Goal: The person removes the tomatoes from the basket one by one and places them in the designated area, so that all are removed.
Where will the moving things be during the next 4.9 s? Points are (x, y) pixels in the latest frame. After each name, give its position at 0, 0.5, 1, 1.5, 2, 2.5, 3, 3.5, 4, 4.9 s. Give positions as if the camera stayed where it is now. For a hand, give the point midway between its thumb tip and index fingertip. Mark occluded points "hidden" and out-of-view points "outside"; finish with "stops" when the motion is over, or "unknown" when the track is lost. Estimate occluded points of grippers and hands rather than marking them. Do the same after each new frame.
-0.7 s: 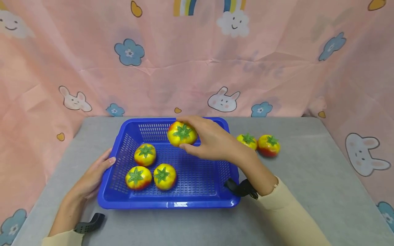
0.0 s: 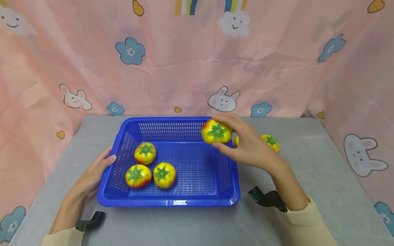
yellow-red tomato: (217, 132) (245, 131) (259, 138) (268, 138) (276, 137) (280, 138) (288, 138) (292, 142) (289, 146) (289, 146)
right hand: (219, 132) (247, 129) (263, 136) (273, 136) (280, 135) (286, 135) (293, 135) (296, 138) stops

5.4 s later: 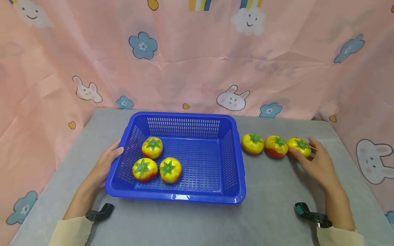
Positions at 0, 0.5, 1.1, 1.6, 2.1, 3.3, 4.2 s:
right hand: (306, 142) (310, 138) (303, 132) (285, 133) (252, 135) (186, 151) (171, 169)

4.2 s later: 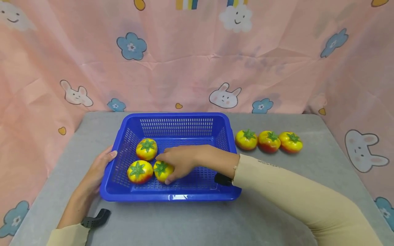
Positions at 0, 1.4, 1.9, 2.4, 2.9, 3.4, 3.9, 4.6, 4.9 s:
yellow-red tomato: (164, 171) (171, 156) (178, 152) (185, 147) (208, 141) (232, 147) (252, 151) (252, 157) (251, 159)
right hand: (167, 169) (171, 157) (178, 152) (186, 147) (210, 142) (235, 146) (253, 150) (254, 157) (252, 160)

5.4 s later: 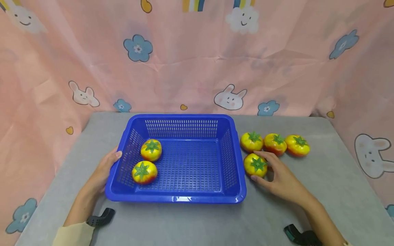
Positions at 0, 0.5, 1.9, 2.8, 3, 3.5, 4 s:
right hand: (257, 164) (257, 163) (259, 158) (244, 150) (236, 151) (211, 147) (178, 150)

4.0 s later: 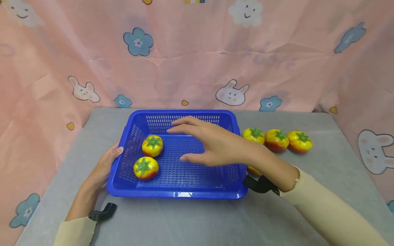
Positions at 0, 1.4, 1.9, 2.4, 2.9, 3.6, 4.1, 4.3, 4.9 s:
yellow-red tomato: (146, 168) (144, 168) (145, 169) (144, 169) (146, 167) (164, 155) (186, 139) (198, 136) (242, 144)
right hand: (180, 146) (141, 173) (147, 173) (147, 171) (147, 168) (167, 155) (188, 140) (201, 138) (245, 143)

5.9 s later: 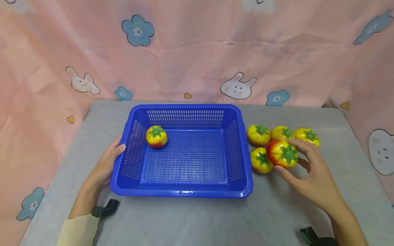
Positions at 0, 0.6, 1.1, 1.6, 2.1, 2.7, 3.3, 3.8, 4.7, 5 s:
yellow-red tomato: (282, 154) (290, 156) (290, 160) (287, 161) (286, 161) (286, 160) (286, 161) (286, 161) hidden hidden
right hand: (286, 155) (293, 158) (292, 161) (289, 162) (288, 161) (288, 159) (290, 156) (287, 150) (251, 136) (240, 131)

